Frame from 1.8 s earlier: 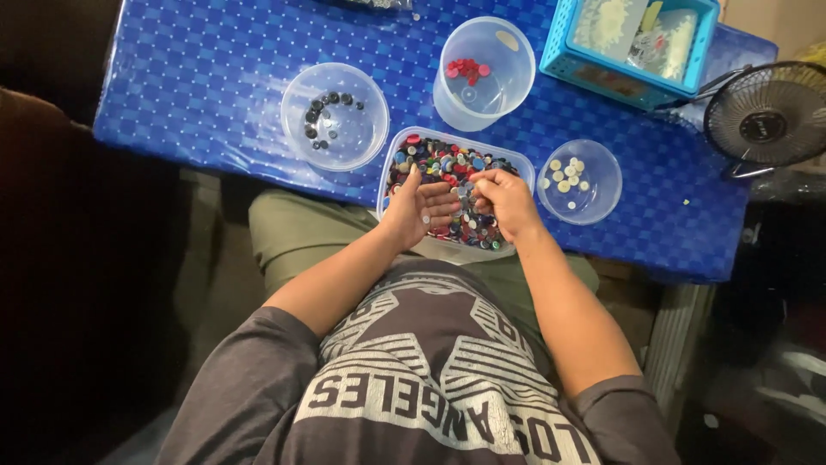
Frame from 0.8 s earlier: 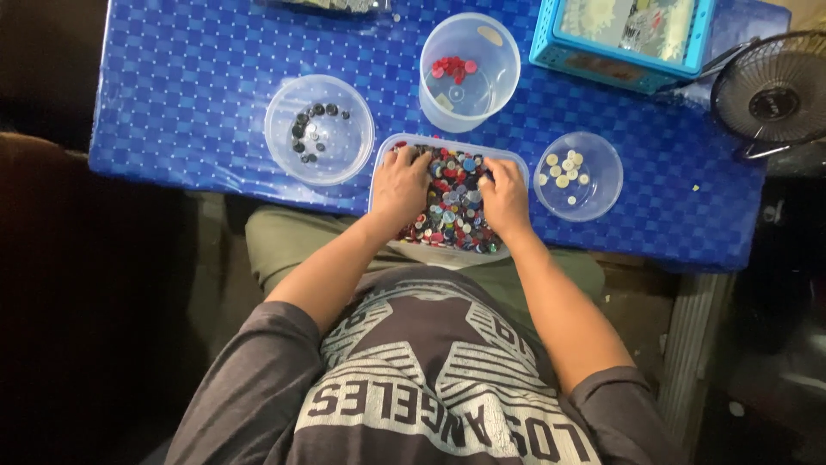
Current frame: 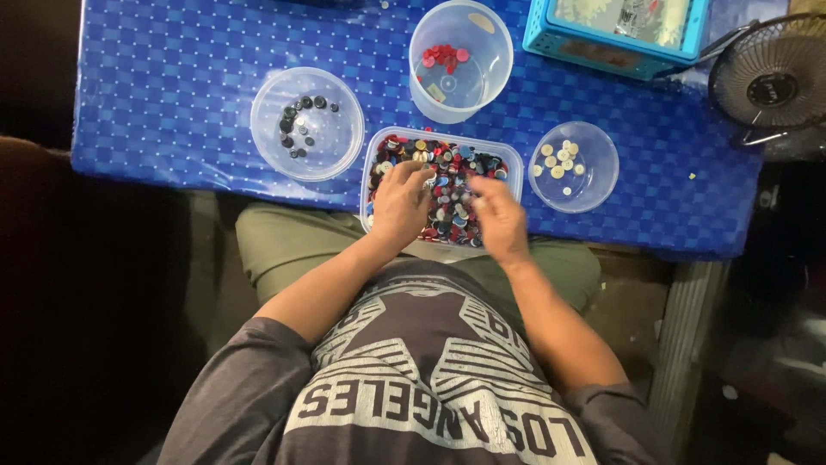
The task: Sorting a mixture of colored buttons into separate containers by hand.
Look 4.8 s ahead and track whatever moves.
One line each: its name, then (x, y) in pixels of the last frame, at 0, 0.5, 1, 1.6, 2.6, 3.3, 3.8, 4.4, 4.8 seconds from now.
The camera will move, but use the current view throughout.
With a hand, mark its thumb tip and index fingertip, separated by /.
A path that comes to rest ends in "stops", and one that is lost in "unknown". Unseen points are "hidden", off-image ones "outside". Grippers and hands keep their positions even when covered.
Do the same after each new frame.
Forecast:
large pink button: hidden hidden hidden hidden hidden (400, 182) (402, 179) (434, 118) (460, 70)
small black button: hidden hidden hidden hidden (397, 178) (378, 161) (330, 167) stops
left hand: (423, 188)/(431, 176) (427, 203)/(430, 197) (404, 180)/(404, 172) (387, 161)/(389, 154) (396, 187)/(401, 175) (393, 175)/(388, 165) (405, 186)/(400, 186) (445, 103)/(436, 76) (429, 230)/(426, 224)
right hand: (475, 202)/(468, 183) (503, 214)/(504, 197) (441, 211)/(441, 206) (564, 184)/(581, 170) (469, 213)/(473, 198) stops

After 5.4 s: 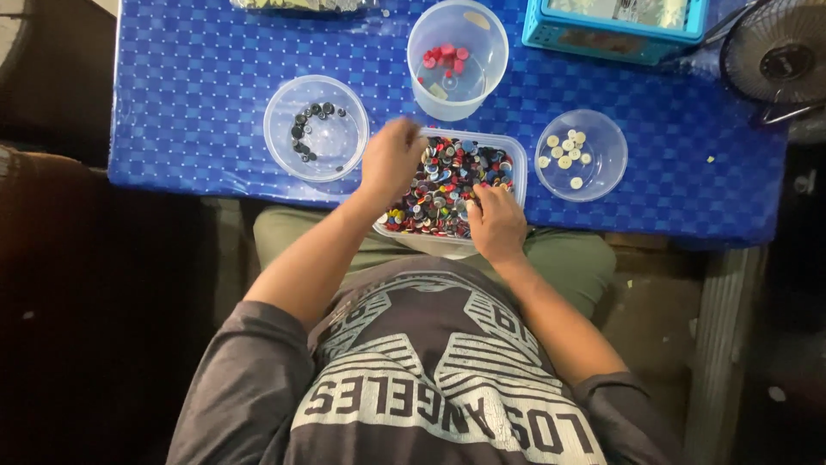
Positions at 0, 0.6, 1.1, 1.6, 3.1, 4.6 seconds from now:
left hand: (426, 142)/(417, 135) (424, 180)/(420, 168) (435, 187)/(430, 160) (440, 200)/(432, 167) (451, 191)/(452, 173) (411, 166)/(410, 161)
right hand: (473, 204)/(475, 189) (460, 186)/(461, 172) (469, 186)/(474, 166) (474, 173)/(469, 159) (480, 192)/(478, 187) (470, 192)/(470, 181)

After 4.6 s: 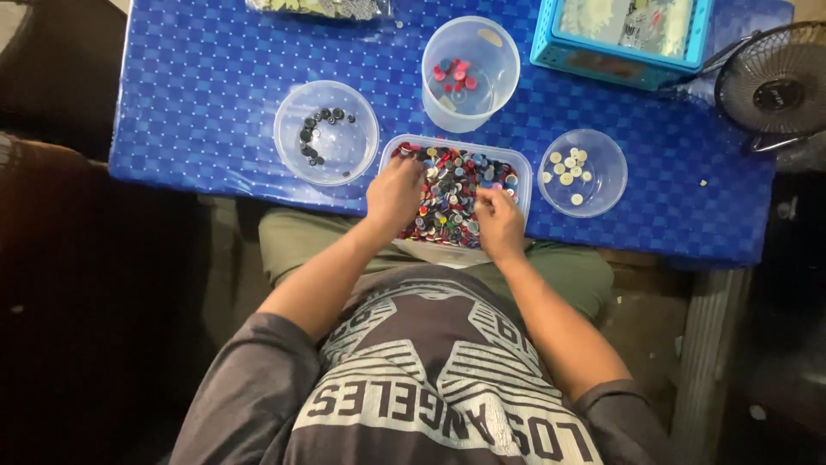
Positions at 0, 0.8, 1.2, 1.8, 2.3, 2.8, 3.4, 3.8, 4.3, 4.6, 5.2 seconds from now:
large pink button: (496, 187) (482, 188) (484, 168) (431, 85) stops
large pink button: hidden hidden hidden hidden hidden hidden hidden hidden (421, 234) (421, 234) (441, 177)
left hand: (421, 176)/(420, 171) (418, 205)/(417, 195) (419, 202)/(418, 191) (452, 211)/(444, 170) (434, 195)/(442, 180) (440, 201)/(447, 178) (433, 201)/(425, 184) (441, 199)/(442, 184) (426, 188)/(424, 176) (425, 207)/(421, 201) (420, 225)/(416, 221)
right hand: (477, 204)/(477, 193) (474, 195)/(471, 192) (486, 174)/(478, 158) (478, 214)/(480, 206) (479, 216)/(481, 208) (466, 209)/(464, 201) (464, 203)/(470, 184) (459, 202)/(457, 181) (483, 207)/(482, 194) (477, 209)/(476, 196) (478, 211)/(476, 198)

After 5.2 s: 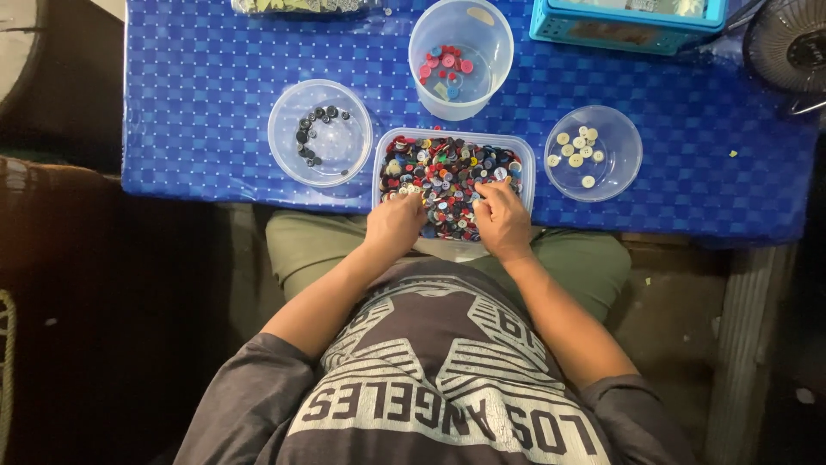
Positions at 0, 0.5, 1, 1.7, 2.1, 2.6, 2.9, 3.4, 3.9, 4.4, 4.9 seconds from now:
large pink button: (434, 170) (450, 100) hidden hidden hidden hidden hidden hidden hidden hidden hidden
left hand: (420, 219)/(416, 215) (439, 102)/(440, 117) (404, 196)/(404, 185) (429, 238)/(420, 227) (422, 222)/(421, 205) (435, 124)/(431, 111) (416, 201)/(405, 182) (431, 205)/(435, 187) (415, 179)/(424, 177) (424, 192)/(420, 184) (436, 190)/(430, 195)
right hand: (480, 202)/(476, 188) (481, 201)/(476, 190) (477, 200)/(475, 185) (485, 198)/(482, 186) (491, 194)/(488, 186) (495, 188)/(496, 179) (493, 187)/(498, 170) (480, 184)/(472, 171) (486, 187)/(480, 176) (436, 180)/(435, 176) (456, 185)/(461, 185)

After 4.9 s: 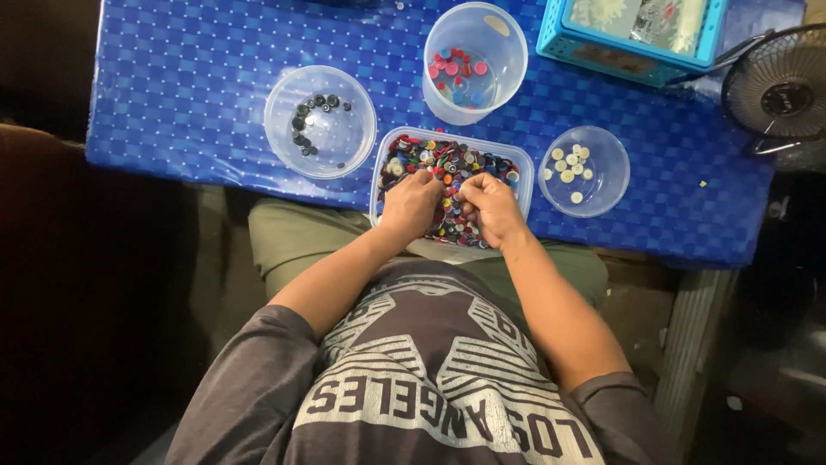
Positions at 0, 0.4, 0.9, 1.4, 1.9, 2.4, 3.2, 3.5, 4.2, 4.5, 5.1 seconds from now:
large pink button: hidden hidden hidden hidden hidden hidden hidden (425, 207) (445, 198) (490, 105) (457, 70)
left hand: (440, 193)/(434, 197) (433, 193)/(432, 187) (447, 204)/(447, 201) (450, 203)/(449, 200) (421, 201)/(424, 193) (431, 191)/(429, 184) (452, 170)/(450, 175) (437, 169)/(439, 170) (432, 167)/(435, 180) (440, 182)/(436, 188) (415, 155)/(457, 171)
right hand: (461, 190)/(466, 190) (478, 197)/(480, 191) (474, 204)/(473, 193) (457, 204)/(454, 200) (427, 163)/(422, 144) (482, 199)/(480, 191) (474, 177)/(465, 170) (475, 200)/(476, 188) (454, 203)/(454, 205) (505, 127)/(503, 109) (475, 207)/(477, 195)

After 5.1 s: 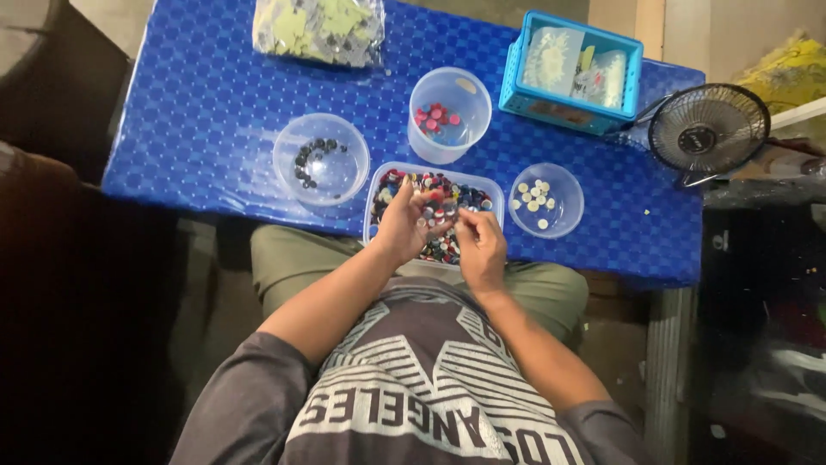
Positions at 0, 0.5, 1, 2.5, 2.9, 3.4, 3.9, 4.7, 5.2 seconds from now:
red button: (436, 195) (434, 202) hidden (432, 215) (438, 222) (433, 223) (427, 223) (448, 221) (477, 128)
left hand: (405, 179)/(440, 194) (407, 192)/(437, 202) (398, 189)/(426, 202) (404, 195)/(438, 211) (412, 203)/(441, 220) (415, 207)/(435, 226) (411, 203)/(434, 221) (406, 204)/(437, 220) (404, 202)/(436, 223)
right hand: (457, 221)/(458, 211) (427, 238)/(431, 239) (465, 228)/(466, 221) (456, 230)/(456, 222) (438, 233)/(440, 234) (430, 198)/(432, 204) (425, 226)/(426, 223) (446, 217)/(451, 214) (486, 120)/(488, 114)

